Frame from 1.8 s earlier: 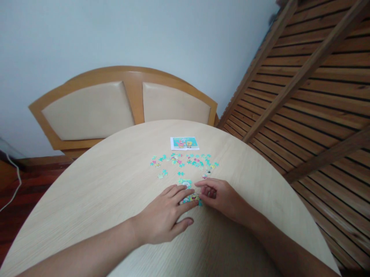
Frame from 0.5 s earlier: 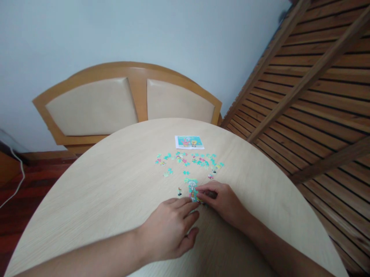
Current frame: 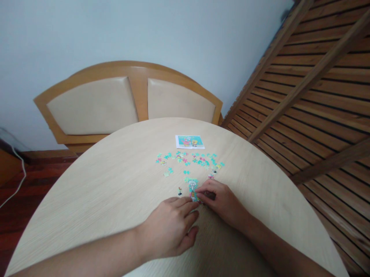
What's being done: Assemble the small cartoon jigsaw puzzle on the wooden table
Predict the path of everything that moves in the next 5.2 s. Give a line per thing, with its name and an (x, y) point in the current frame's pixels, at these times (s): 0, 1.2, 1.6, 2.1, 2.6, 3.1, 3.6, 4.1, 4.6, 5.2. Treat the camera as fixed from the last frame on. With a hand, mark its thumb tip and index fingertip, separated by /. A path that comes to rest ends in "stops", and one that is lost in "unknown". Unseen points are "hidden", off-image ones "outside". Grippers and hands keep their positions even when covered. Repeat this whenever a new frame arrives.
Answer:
puzzle piece with black shoe: (180, 191) (180, 191) (177, 187) (174, 182) (176, 181) (176, 181) hidden hidden hidden hidden
left hand: (197, 230)/(196, 225) (195, 225)/(198, 222) (188, 205)/(190, 207) (171, 184)/(176, 184) (172, 179)/(175, 167) (175, 180)/(178, 167) (187, 216)/(199, 198) (186, 214)/(199, 199) (186, 213)/(198, 198) (187, 210)/(199, 202)
right hand: (197, 194)/(194, 193) (203, 201)/(192, 192) (203, 202)/(193, 190) (212, 183)/(206, 180) (212, 183)/(206, 177) (205, 176)/(201, 170) (192, 160)/(191, 157) (184, 160)/(179, 159) (196, 161)/(191, 158) (196, 167)/(195, 165)

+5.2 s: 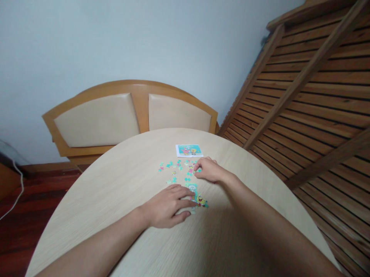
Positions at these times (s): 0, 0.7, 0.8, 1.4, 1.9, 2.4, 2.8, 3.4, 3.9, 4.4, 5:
assembled cartoon puzzle section: (197, 199) (191, 193) stops
turquoise puzzle piece: (194, 170) (194, 171) (193, 171) (204, 191) (203, 192) (205, 193) (205, 194) (205, 195) stops
left hand: (189, 215)/(201, 207) (187, 209)/(195, 200) (187, 209)/(196, 200) (188, 220)/(199, 203) stops
right hand: (196, 174)/(195, 172) (194, 174)/(194, 171) (194, 175)/(194, 171) (205, 191)/(202, 191) (204, 195)/(200, 194) (205, 194)/(206, 196) (207, 193)/(209, 197) (207, 199)/(205, 196) (207, 200)/(204, 196) (206, 200)/(204, 197) (205, 200)/(204, 199)

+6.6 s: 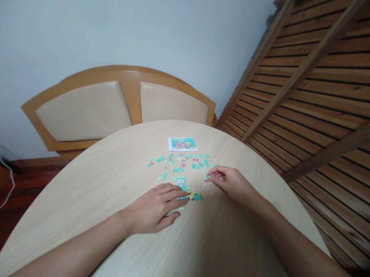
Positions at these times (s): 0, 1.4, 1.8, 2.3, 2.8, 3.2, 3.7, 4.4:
puzzle piece with black shoe: hidden hidden hidden (209, 175) (204, 179) (205, 180) (203, 182) (201, 187)
yellow and turquoise puzzle piece: (209, 176) (192, 189) stops
left hand: (179, 216)/(192, 203) (179, 216)/(193, 204) (177, 210)/(189, 202) (166, 188)/(169, 188) (175, 200)/(182, 194) (175, 203)/(185, 194) (176, 209)/(188, 200) (176, 208)/(189, 200)
right hand: (209, 178)/(207, 177) (195, 188)/(194, 190) (200, 183)/(197, 182) (210, 179)/(209, 174) (204, 182)/(203, 177) (205, 184)/(205, 179) (205, 185)/(204, 181) (203, 188)/(200, 184)

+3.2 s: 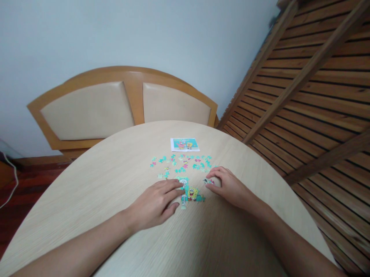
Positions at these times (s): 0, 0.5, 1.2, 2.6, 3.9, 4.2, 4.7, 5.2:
puzzle piece with black shoe: (206, 181) (205, 183) (203, 187) (188, 203) (189, 205) (189, 205) (191, 207) (192, 208)
left hand: (176, 203)/(187, 194) (178, 209)/(190, 200) (178, 208)/(191, 201) (178, 207)/(185, 203) (181, 215)/(190, 207) (181, 217)/(190, 207) (181, 220)/(192, 209) (181, 219)/(193, 210)
right hand: (206, 184)/(206, 180) (206, 185)/(205, 181) (204, 189)/(202, 185) (192, 204)/(186, 204) (213, 184)/(214, 184) (213, 183)/(207, 185) (212, 178)/(204, 176) (201, 186)/(192, 175)

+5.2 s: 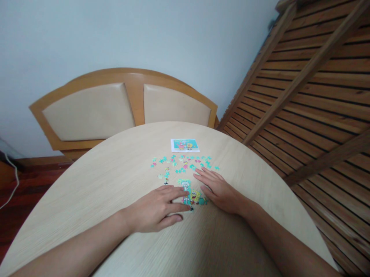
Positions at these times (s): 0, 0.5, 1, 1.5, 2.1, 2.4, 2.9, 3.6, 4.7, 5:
puzzle piece with black shoe: (166, 182) (166, 182) (167, 185) (168, 188) (170, 191) (171, 189) (170, 191) (181, 196) (198, 206) (197, 207)
left hand: (181, 219)/(193, 211) (156, 182)/(159, 180) (166, 190)/(169, 190) (168, 192)/(169, 187) (169, 194)/(171, 195) (170, 194)/(174, 188) (169, 194)/(170, 188) (180, 195)/(181, 196) (183, 220)/(197, 205) (183, 219)/(197, 205)
right hand: (201, 187)/(192, 176) (204, 184)/(195, 174) (204, 184)/(195, 175) (204, 184)/(195, 175) (203, 184)/(195, 175) (203, 184)/(195, 175) (203, 185)/(194, 175) (190, 197)/(187, 189) (197, 213)/(199, 205) (196, 216)/(198, 206)

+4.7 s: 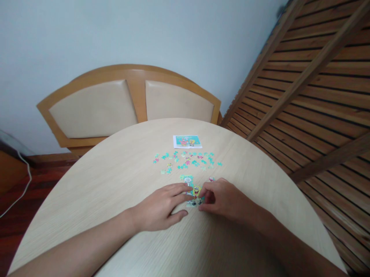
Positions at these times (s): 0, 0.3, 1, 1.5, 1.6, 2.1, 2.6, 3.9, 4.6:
pale yellow-green puzzle piece: (170, 164) (170, 164) (170, 164) (170, 164) (170, 164) (172, 167) (174, 171) (175, 172) hidden
left hand: (185, 214)/(199, 201) (185, 213)/(199, 200) (185, 213)/(199, 199) (185, 214)/(198, 200) (185, 214)/(198, 200) (173, 183)/(175, 170) (173, 184)/(176, 176) (171, 186)/(171, 173) (174, 190)/(179, 175)
right hand: (199, 208)/(201, 200) (198, 211)/(200, 201) (198, 209)/(201, 203) (196, 208)/(200, 206) (196, 207)/(200, 206) (198, 201)/(198, 202) (196, 192)/(195, 188) (205, 183)/(205, 166) unknown

